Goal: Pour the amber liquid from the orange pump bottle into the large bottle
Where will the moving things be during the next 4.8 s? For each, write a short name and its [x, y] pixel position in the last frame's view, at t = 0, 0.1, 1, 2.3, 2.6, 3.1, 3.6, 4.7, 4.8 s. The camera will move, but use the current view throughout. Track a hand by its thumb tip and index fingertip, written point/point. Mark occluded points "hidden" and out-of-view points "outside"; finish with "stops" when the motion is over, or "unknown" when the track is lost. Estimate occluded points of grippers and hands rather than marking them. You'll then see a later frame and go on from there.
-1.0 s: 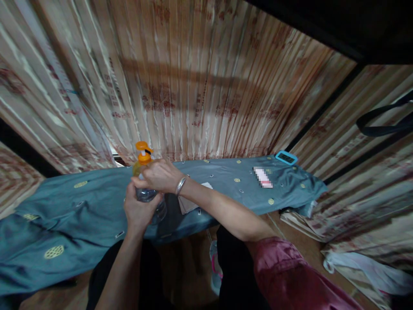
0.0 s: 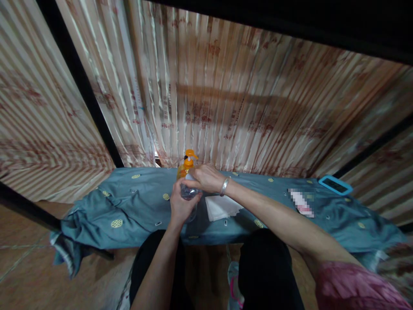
white bottle cap: hidden hidden [188, 177] [188, 178] [189, 175] [228, 188] [243, 200] [252, 202] [252, 202]
right hand: [180, 181]/[193, 179] [181, 182]/[192, 179] [182, 185]/[186, 171] [189, 183]/[185, 178] [191, 180]/[182, 176] [223, 190]/[222, 187] [239, 198]/[242, 197] [202, 170]/[204, 161] [194, 165]/[196, 156]

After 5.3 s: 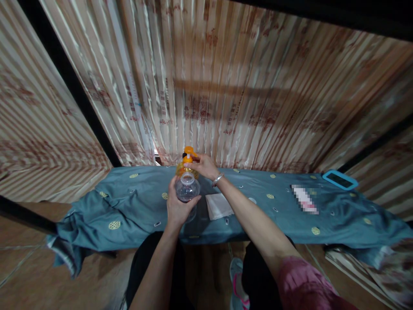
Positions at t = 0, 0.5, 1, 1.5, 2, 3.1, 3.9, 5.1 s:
orange soap bottle: [187, 171] [209, 177] [223, 187] stops
orange pump head with tube: [188, 158] [215, 152] [227, 165] [230, 168] stops
left hand: [198, 195]/[177, 176] [200, 195]/[170, 173] [231, 201]/[214, 175] [230, 189]/[216, 171] [230, 191]/[220, 174] stops
right hand: [182, 164]/[184, 161] [208, 157]/[210, 155] [221, 170]/[221, 167] [222, 173]/[226, 168] [224, 173]/[222, 170] [225, 176]/[225, 169] [224, 176]/[225, 171] [221, 177]/[227, 168]

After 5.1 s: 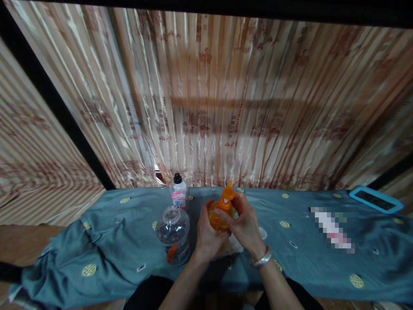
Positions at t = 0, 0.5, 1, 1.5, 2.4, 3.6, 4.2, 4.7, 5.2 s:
orange pump head with tube: [225, 201] [225, 201] [226, 201] [226, 200] [245, 187] [265, 170] outside [294, 233] [288, 233]
right hand: [216, 210]/[225, 197] [215, 209]/[224, 197] [216, 210]/[226, 198] [216, 211]/[226, 197] [238, 195]/[245, 186] [259, 175]/[271, 170] outside [289, 232]/[293, 234] [284, 234]/[291, 233]

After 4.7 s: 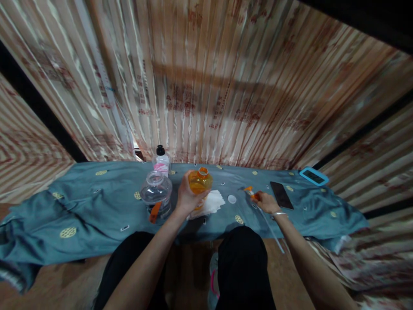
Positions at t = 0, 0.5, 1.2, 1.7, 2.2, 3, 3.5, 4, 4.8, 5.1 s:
large clear plastic bottle: [157, 195] [157, 195] [157, 195] [157, 195] [157, 201] [214, 215] [234, 207] [235, 210] [232, 212] [231, 214]
left hand: [207, 190]/[195, 173] [208, 190]/[195, 172] [205, 197]/[189, 172] [168, 202]/[129, 182] [168, 201]/[147, 183] [232, 233]/[209, 179] [207, 187]/[189, 156] [206, 190]/[199, 173] stops
right hand: [252, 198]/[254, 200] [248, 200]/[254, 200] [229, 194]/[233, 184] [188, 229]/[187, 219] [181, 236]/[179, 234] [233, 224]/[205, 229] [250, 224]/[227, 218] [252, 227]/[238, 221] [248, 228]/[240, 219] [247, 233]/[237, 228]

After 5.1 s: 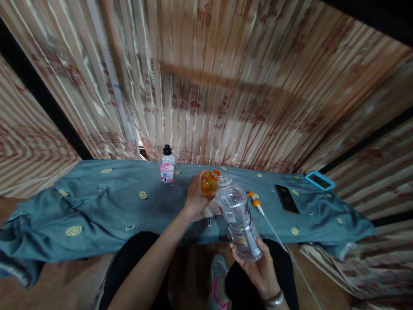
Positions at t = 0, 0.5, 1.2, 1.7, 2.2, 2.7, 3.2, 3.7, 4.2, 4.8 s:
large clear plastic bottle: [237, 217] [241, 217] [243, 224] [242, 227] [243, 229] [246, 228] [248, 229] [250, 230] stops
right hand: [255, 237]/[243, 231] [258, 239]/[247, 231] [261, 248]/[255, 235] [262, 254]/[252, 238] [268, 259]/[255, 243] [272, 262]/[258, 244] [273, 261]/[260, 246] [273, 262]/[260, 248] [273, 269]/[264, 247] [275, 277]/[268, 253]

